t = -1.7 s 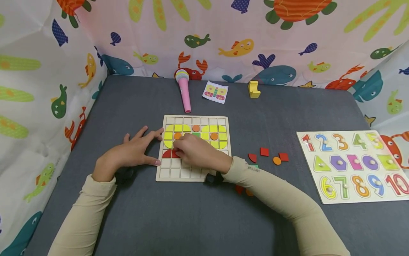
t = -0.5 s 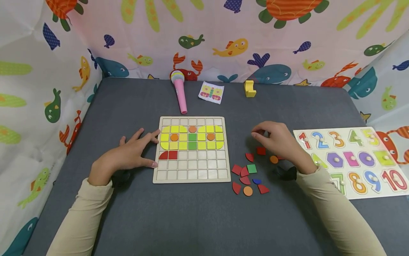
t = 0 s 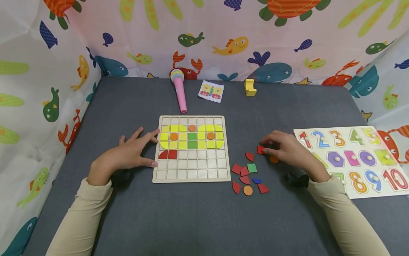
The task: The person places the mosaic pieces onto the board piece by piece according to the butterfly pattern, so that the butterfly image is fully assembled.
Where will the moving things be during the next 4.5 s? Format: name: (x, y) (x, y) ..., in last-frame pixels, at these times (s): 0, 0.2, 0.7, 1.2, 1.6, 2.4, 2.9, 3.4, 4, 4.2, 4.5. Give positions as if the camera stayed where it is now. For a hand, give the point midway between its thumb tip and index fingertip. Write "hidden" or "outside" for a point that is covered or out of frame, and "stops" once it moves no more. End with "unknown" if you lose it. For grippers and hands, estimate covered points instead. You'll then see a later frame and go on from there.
red square tile: (261, 150) (261, 150) (261, 149) (261, 148) (255, 144) (206, 145) (183, 153) stops
right hand: (263, 147) (262, 150) (262, 149) (263, 146) (257, 142) (208, 143) (186, 151) (183, 155) (206, 152) (226, 152) (245, 157)

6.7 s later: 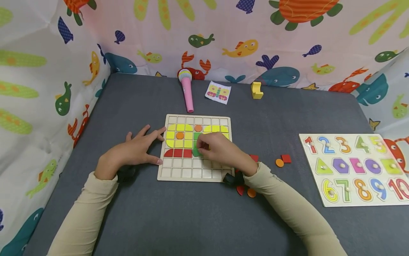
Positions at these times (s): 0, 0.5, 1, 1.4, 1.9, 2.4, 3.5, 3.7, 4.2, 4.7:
red square tile: (241, 171) (241, 171) (241, 171) (241, 171) (241, 171) (241, 169) (209, 151) stops
right hand: (201, 151) (200, 156) (215, 156) (242, 154) (252, 158) (241, 168) (210, 150) (208, 152) (207, 157) (235, 153)

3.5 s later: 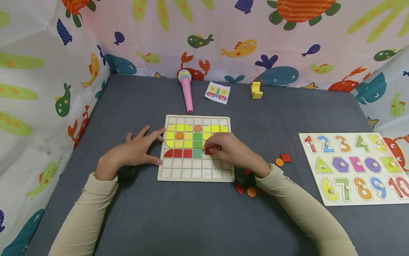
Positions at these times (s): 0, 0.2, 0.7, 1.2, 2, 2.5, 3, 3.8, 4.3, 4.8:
red square tile: (286, 158) (286, 158) (286, 158) (286, 158) (286, 156) (286, 149) (242, 143) (216, 151) stops
right hand: (209, 150) (207, 152) (207, 157) (234, 153) (282, 155) (282, 151) (242, 143) (216, 150) (215, 149) (216, 153)

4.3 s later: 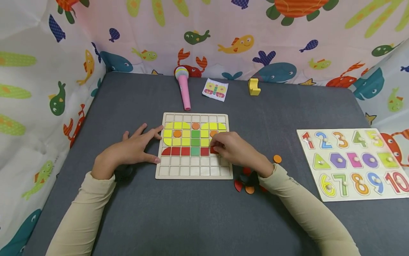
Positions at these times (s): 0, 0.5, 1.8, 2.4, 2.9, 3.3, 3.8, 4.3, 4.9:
red quarter-circle tile: hidden hidden (249, 153) (244, 142) (229, 142) (223, 149) stops
right hand: (213, 147) (213, 151) (250, 155) (245, 143) (232, 143) (226, 149) (225, 152) (230, 156) (246, 168)

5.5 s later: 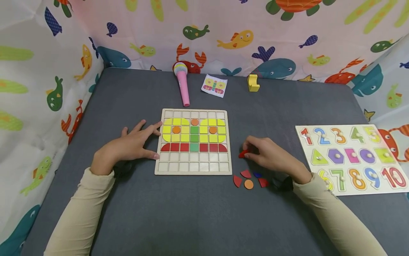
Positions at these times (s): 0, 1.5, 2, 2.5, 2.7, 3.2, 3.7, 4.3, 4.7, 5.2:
red quarter-circle tile: (243, 154) (165, 151) (164, 156) stops
orange round tile: (276, 154) (276, 154) (276, 154) (276, 154) (276, 154) (276, 154) (276, 154) (276, 153) (273, 151) (240, 146)
right hand: (245, 154) (167, 152) (164, 156) (167, 154) (170, 154) (205, 154) (251, 150) (274, 153) (273, 150) (243, 146)

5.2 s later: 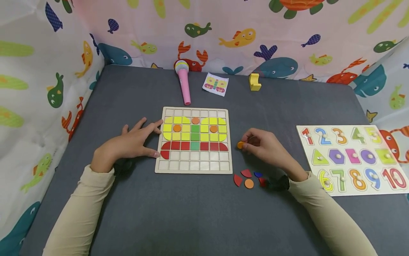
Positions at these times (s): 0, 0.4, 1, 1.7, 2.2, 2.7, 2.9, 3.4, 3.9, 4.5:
orange round tile: (240, 145) (211, 150) (178, 153) stops
red quarter-circle tile: (246, 174) (246, 174) (246, 174) (246, 174) (246, 174) (246, 174) (246, 174) (247, 173) (247, 161) (224, 146)
right hand: (243, 145) (214, 149) (180, 151) (177, 153) (193, 155) (222, 157) (233, 160) (247, 171) (248, 163) (225, 146)

